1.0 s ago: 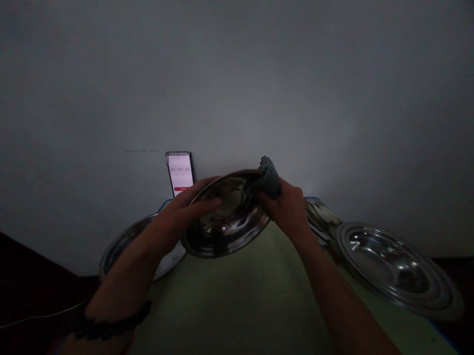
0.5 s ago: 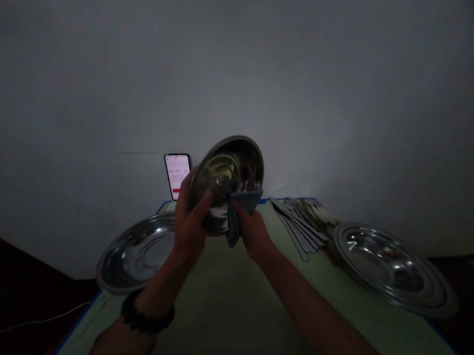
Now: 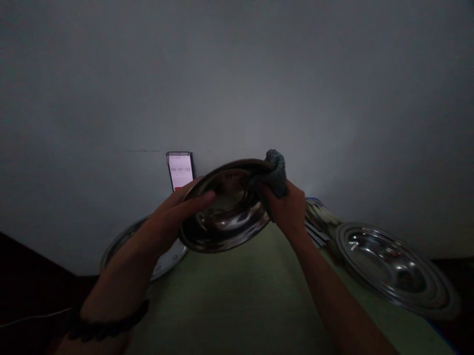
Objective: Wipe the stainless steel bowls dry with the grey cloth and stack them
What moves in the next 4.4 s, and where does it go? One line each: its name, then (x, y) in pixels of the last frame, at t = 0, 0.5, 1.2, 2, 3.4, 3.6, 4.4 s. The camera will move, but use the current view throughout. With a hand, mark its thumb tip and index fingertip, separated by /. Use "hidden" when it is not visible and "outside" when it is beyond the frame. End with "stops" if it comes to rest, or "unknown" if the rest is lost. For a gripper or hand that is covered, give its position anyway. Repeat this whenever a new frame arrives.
stainless steel bowl: (226, 205) (228, 177) (226, 225) (239, 198) (240, 219) (241, 220) (243, 221)
grey cloth: (273, 175) (242, 209) (257, 184) hidden (231, 238) (246, 238) (237, 237)
left hand: (216, 196)/(224, 189) (215, 185)/(211, 168) (232, 198)/(236, 188) (223, 195)/(220, 188) unknown
right hand: (258, 183)/(262, 188) (237, 197)/(229, 201) (252, 195)/(253, 199) unknown

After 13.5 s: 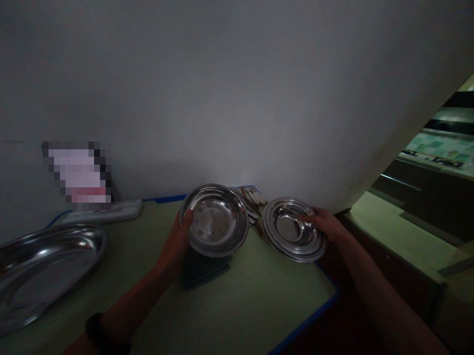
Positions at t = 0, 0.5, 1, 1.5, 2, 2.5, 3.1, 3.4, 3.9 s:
stainless steel bowl: (214, 220) (242, 233) (274, 233) hidden hidden hidden hidden hidden hidden
grey cloth: (204, 267) (204, 267) (204, 267) (204, 267) (189, 261) (176, 251) (170, 245) (190, 197) (195, 200)
stack of nested steel bowls: (294, 228) (250, 222) (277, 223) (292, 229) (279, 232) stops
stainless steel bowl: (41, 273) (41, 273) (41, 273) (41, 273) (41, 273) (16, 281) (102, 213) (161, 206) (186, 197)
left hand: (192, 208)/(195, 207) (204, 211)/(219, 207) (259, 208)/(257, 208) (271, 219)/(272, 221) (139, 243)/(127, 234) (99, 268)/(90, 261) (70, 215)/(88, 210) (129, 227)/(152, 227) (127, 210)/(144, 199)
right hand: (298, 217)/(297, 213) (262, 204)/(260, 193) (279, 214)/(278, 208) (298, 220)/(298, 216) (187, 265)/(191, 240) (160, 262)/(162, 245) (172, 245)/(173, 247) (192, 185)/(194, 187) (195, 192)/(201, 183)

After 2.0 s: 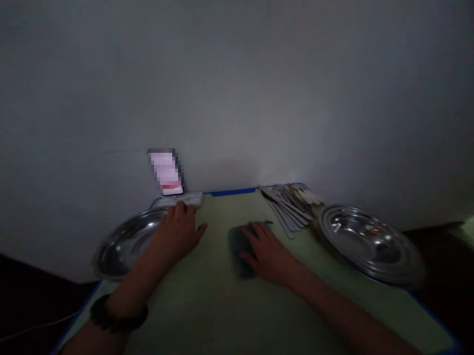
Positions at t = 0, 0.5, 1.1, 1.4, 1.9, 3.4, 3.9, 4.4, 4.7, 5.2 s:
grey cloth: (244, 248) (234, 236) (231, 230) (251, 190) (250, 193) (219, 187) (210, 189) (236, 175) (228, 181) (230, 195)
stainless steel bowl: (133, 244) (140, 238) (178, 198) (215, 195) (236, 188) (226, 196) (190, 177) (221, 217) (213, 224) (203, 178)
left hand: (206, 225)/(196, 216) (182, 239)/(176, 233) (167, 198)/(175, 195) (202, 211)/(216, 213) (202, 197)/(215, 189) (192, 189)/(199, 170) unknown
right hand: (243, 251)/(244, 228) (219, 243)/(220, 229) (229, 231)/(229, 232) (246, 178)/(247, 179) (247, 184)/(251, 176) (197, 193)/(206, 174) (202, 208)/(196, 196) (236, 183)/(237, 160) (232, 183)/(231, 182) (226, 189)/(226, 195)

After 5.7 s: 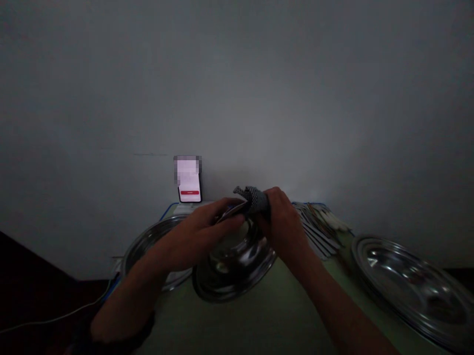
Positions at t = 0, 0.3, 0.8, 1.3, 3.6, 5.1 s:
grey cloth: (253, 201) (267, 202) (269, 210) (257, 208) (276, 195) (278, 206)
stainless steel bowl: (234, 251) (236, 203) (233, 223) (238, 190) (232, 191) (271, 229)
left hand: (246, 214)/(256, 200) (223, 186)/(228, 173) (224, 199)/(231, 185) (219, 192)/(208, 173) (204, 182)/(214, 183) (245, 211)/(251, 200)
right hand: (260, 205)/(258, 204) (264, 196)/(259, 202) (265, 201)/(264, 200) (257, 198)/(248, 208) (274, 186)/(270, 197) (268, 194)/(266, 189)

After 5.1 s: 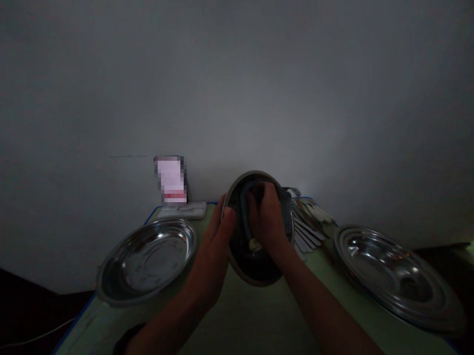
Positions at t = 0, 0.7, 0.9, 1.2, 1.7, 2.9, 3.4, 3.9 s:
grey cloth: (263, 204) (252, 211) (261, 198) (217, 214) (242, 204) (243, 178) (218, 197) (225, 196)
stainless steel bowl: (256, 228) (232, 206) (258, 225) (231, 204) (217, 205) (215, 212) (194, 188) (218, 214)
left hand: (227, 212)/(235, 199) (199, 185)/(219, 184) (223, 201)/(235, 194) (190, 179)/(218, 190) unknown
right hand: (253, 192)/(251, 187) (241, 210)/(246, 207) (245, 193)/(248, 192) (206, 228)/(200, 226) (236, 218)/(231, 218) (247, 192)/(238, 167) (215, 222)/(208, 192) (222, 211)/(215, 180)

